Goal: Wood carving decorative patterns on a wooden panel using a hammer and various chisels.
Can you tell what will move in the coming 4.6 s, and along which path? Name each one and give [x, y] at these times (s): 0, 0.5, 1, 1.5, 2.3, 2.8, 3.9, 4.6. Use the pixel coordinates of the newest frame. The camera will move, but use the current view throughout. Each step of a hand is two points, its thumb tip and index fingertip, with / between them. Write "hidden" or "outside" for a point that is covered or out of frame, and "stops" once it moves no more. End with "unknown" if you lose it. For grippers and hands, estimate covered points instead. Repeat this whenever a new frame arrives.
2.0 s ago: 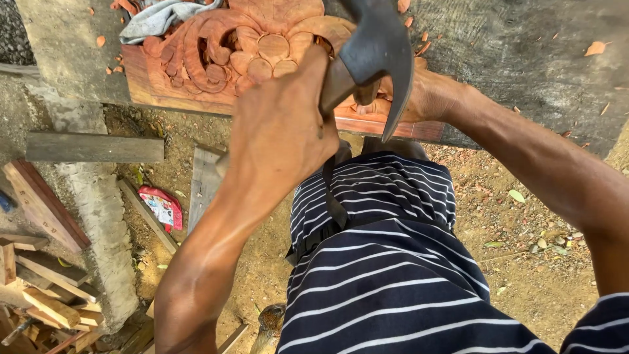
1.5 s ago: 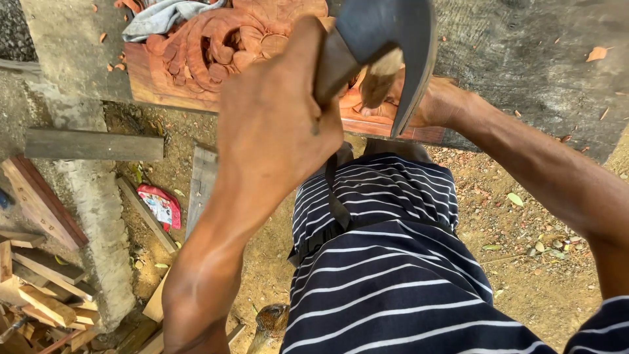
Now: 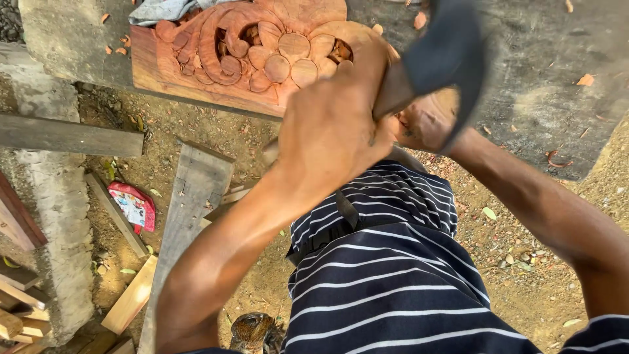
claw hammer with wooden handle: [418, 74] [409, 46] [380, 86] [386, 48] [293, 67] [216, 60] [182, 19] [173, 16]
chisel with thick brown wooden handle: hidden [417, 100] [406, 126] [393, 134] [372, 145] [329, 134] [339, 141] [452, 116]
left hand: [388, 114]/[375, 67] [369, 84]/[367, 51] [335, 113]/[345, 82] [339, 93]/[347, 52] [269, 103]/[269, 83] [218, 88]/[220, 74] [198, 47]/[190, 44] [193, 48]/[181, 45]
right hand: [394, 128]/[400, 120] [390, 128]/[383, 109] [374, 132]/[371, 116] [388, 114]/[380, 100] [342, 169]/[344, 158] [360, 151]/[363, 151] [360, 159]/[368, 145] [397, 124]/[396, 124]

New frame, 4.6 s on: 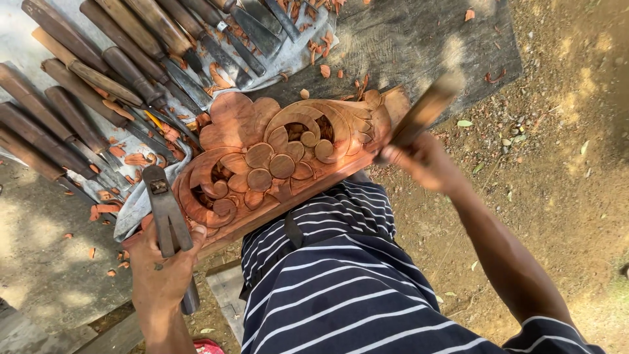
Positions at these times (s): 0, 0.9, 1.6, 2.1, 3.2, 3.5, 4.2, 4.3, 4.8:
claw hammer with wooden handle: [169, 221] [309, 263] [363, 196] [363, 167] [397, 128] [381, 108] [372, 130] [371, 129] [398, 130]
chisel with thick brown wooden handle: [418, 118] [340, 117] [344, 119] [341, 115] [355, 124] [359, 126] [363, 131] [360, 135] hidden
left hand: [200, 228]/[191, 235] [353, 247]/[344, 256] [444, 182]/[409, 187] [422, 151]/[397, 144] [411, 167]/[401, 152] [411, 147]/[398, 126] [391, 178]/[380, 163] [394, 182]/[380, 167] [407, 176]/[399, 166]
right hand: [384, 153]/[381, 150] [361, 146]/[356, 135] [368, 146]/[359, 135] [368, 146]/[366, 129] [390, 146]/[361, 143] [367, 136]/[352, 141] [376, 140]/[355, 139] [375, 149]/[355, 143] [377, 130]/[350, 133]

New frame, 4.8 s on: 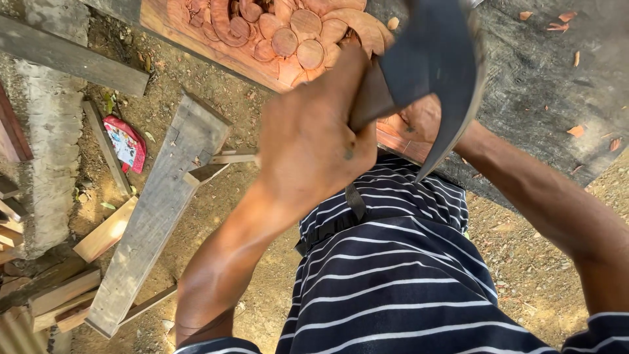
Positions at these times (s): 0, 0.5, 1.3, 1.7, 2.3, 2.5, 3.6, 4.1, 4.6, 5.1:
claw hammer with wooden handle: [398, 79] [412, 61] [211, 122] [119, 31] outside outside outside outside outside hidden
narrow chisel with dark handle and metal ferrule: hidden hidden outside outside outside outside outside outside [562, 79] outside
left hand: [359, 117]/[360, 86] [372, 96]/[370, 56] [209, 127]/[199, 109] [93, 18]/[71, 2] outside outside [197, 3]/outside outside [374, 166]/[372, 135] [375, 151]/[366, 130]
right hand: [400, 123]/[380, 95] [396, 124]/[389, 101] outside outside outside outside outside unknown

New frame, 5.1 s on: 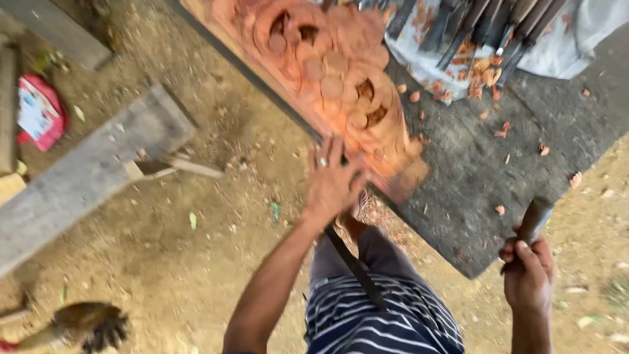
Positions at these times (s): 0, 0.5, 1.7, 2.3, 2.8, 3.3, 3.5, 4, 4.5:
narrow chisel with dark handle and metal ferrule: [529, 228] [554, 197] [427, 202] [430, 194] [432, 193] [439, 201] [429, 195] [428, 200] [425, 195]
left hand: [368, 172]/[362, 153] [393, 167]/[372, 147] [435, 198]/[420, 190] [415, 186]/[417, 181] [418, 185]/[417, 186] [421, 193]/[422, 192] [413, 186]/[414, 185] [408, 188]/[411, 185] [404, 180]/[407, 179]
right hand: [523, 239]/[518, 226] [577, 207]/[552, 200] [424, 201]/[395, 208] [420, 195]/[415, 178] [420, 194]/[409, 178] [421, 196]/[411, 180] [412, 193]/[407, 178] [413, 191]/[406, 178] [409, 186]/[402, 175]

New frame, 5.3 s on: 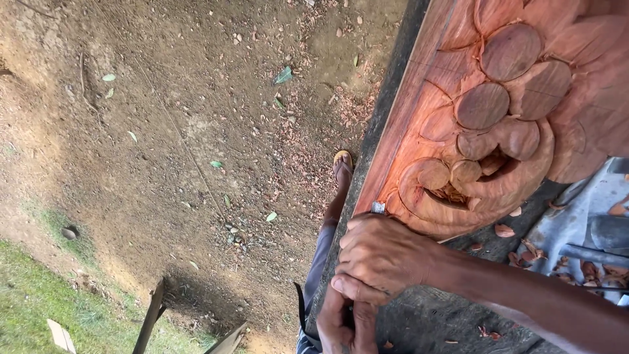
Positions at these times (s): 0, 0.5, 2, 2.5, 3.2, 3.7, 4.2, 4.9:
narrow chisel with dark handle and metal ferrule: [358, 275] [358, 274] [359, 279] [361, 299] [362, 289] [367, 285] [363, 275] [359, 279]
left hand: [360, 290]/[366, 281] [363, 284]/[368, 273] [366, 287]/[368, 280] [353, 315]/[341, 306] [367, 298]/[361, 281] [371, 294]/[366, 283] [371, 288]/[362, 275] [362, 286]/[360, 275]
right hand: [338, 285]/[363, 279] [341, 278]/[365, 274] [352, 281]/[367, 270] [345, 272]/[363, 265] [359, 322]/[368, 276] [360, 319]/[382, 271] [349, 306]/[377, 267] [358, 307]/[367, 262]

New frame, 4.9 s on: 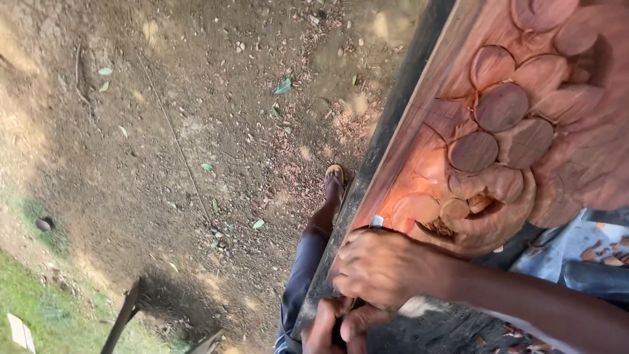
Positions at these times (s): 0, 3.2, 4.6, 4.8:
narrow chisel with dark handle and metal ferrule: [351, 303] [358, 285] [354, 276] [363, 274]
left hand: [353, 310]/[352, 298] [358, 287]/[363, 276] [351, 308]/[351, 288] [356, 297]/[355, 278]
right hand: [349, 333]/[360, 287] [356, 318]/[376, 272] [389, 220]/[417, 186] [472, 142]/[475, 139]

